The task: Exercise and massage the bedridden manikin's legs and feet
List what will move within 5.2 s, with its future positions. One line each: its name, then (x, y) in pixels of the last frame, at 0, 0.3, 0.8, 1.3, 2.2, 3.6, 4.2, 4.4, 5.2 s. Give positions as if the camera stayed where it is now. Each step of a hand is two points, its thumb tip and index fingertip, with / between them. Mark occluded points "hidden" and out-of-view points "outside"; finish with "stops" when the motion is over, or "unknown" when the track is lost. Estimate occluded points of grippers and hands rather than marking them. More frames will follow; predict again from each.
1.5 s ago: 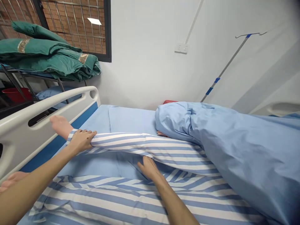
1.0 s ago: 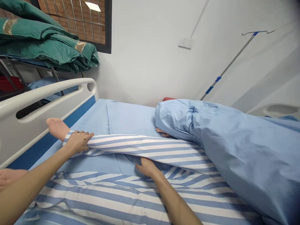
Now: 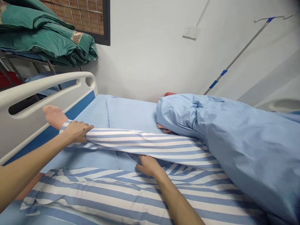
manikin leg in striped pajamas: (138, 142) (142, 141) (138, 145) (139, 152) stops
manikin leg in striped pajamas: (127, 197) (127, 197) (127, 197) (136, 209) (145, 211) (194, 216) outside outside outside
left hand: (85, 137)/(92, 129) (89, 131)/(95, 124) (88, 145)/(96, 134) (76, 207)/(83, 183) (63, 208)/(81, 179) (100, 217)/(107, 191) outside/(83, 193) outside/(56, 207) (75, 224)/(90, 188)
right hand: (139, 165)/(137, 156) (138, 165)/(138, 158) (139, 164)/(137, 155) (139, 162)/(137, 156) outside outside outside outside outside

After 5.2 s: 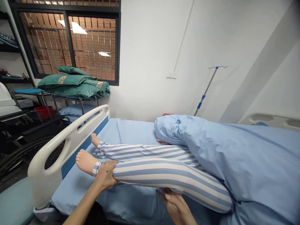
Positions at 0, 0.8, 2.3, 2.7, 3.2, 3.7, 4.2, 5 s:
manikin leg in striped pajamas: (164, 173) (162, 180) (169, 174) (159, 178) (153, 182) (152, 182) (150, 186) (148, 187)
left hand: (115, 179)/(119, 165) (108, 181)/(114, 168) (124, 185)/(126, 171) (107, 175)/(113, 163) (98, 174)/(105, 164) (98, 172)/(105, 163) (97, 174)/(106, 166) (99, 178)/(107, 171)
right hand: (167, 192)/(164, 179) (157, 198)/(155, 189) (174, 195)/(171, 181) (158, 195)/(156, 190) (146, 193)/(144, 192) (142, 193)/(141, 192) (139, 194)/(139, 196) (136, 194)/(134, 199)

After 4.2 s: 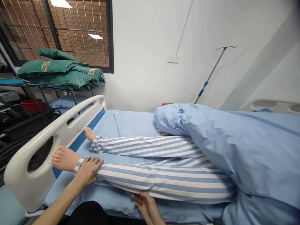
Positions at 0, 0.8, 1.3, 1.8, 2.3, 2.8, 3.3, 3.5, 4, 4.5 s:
left hand: (93, 173)/(103, 163) (97, 176)/(105, 167) (97, 177)/(104, 166) (97, 176)/(104, 166) (97, 176)/(103, 167) (97, 177)/(103, 167) (97, 179)/(105, 168) (96, 180)/(107, 166) (108, 154)/(108, 158) (104, 159)/(104, 162)
right hand: (141, 191)/(140, 192) (137, 190)/(136, 194) (111, 223)/(107, 214) unknown

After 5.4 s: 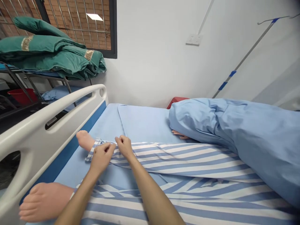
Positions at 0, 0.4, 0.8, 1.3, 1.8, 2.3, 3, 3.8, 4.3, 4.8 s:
left hand: (114, 146)/(109, 155) (116, 141)/(116, 143) (115, 143)/(116, 146) (116, 144)/(116, 145) (119, 140)/(118, 145) (124, 142)/(124, 145) (125, 143)/(124, 147) (132, 141)/(131, 146) (132, 143)/(131, 148) (131, 151)/(131, 154)
right hand: (117, 138)/(121, 144) (116, 138)/(120, 145) (116, 142)/(118, 149) (117, 140)/(119, 147) (124, 137)/(128, 144) (126, 136)/(129, 143) (133, 138)/(137, 145) (135, 136)/(138, 144) (143, 137)/(146, 144) (143, 138)/(144, 146)

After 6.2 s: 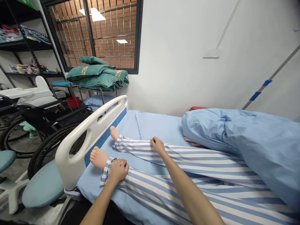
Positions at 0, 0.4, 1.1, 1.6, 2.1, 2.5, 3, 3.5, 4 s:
manikin leg in striped pajamas: (169, 156) (169, 156) (169, 156) (169, 156) (169, 156) (169, 156) (169, 156) (162, 154) (165, 156)
left hand: (126, 164)/(126, 167) (126, 164)/(126, 166) (125, 165)/(126, 167) (125, 165)/(125, 167) (125, 165)/(125, 167) (125, 165)/(126, 167) (125, 164)/(125, 167) (125, 164)/(126, 166) (125, 163)/(125, 159)
right hand: (151, 140)/(152, 143) (151, 141)/(151, 144) (150, 142)/(151, 144) (150, 142)/(151, 145) (149, 142)/(151, 145) (149, 142)/(150, 145) (134, 140)/(135, 141) (111, 142)/(115, 135) (119, 151)/(121, 143)

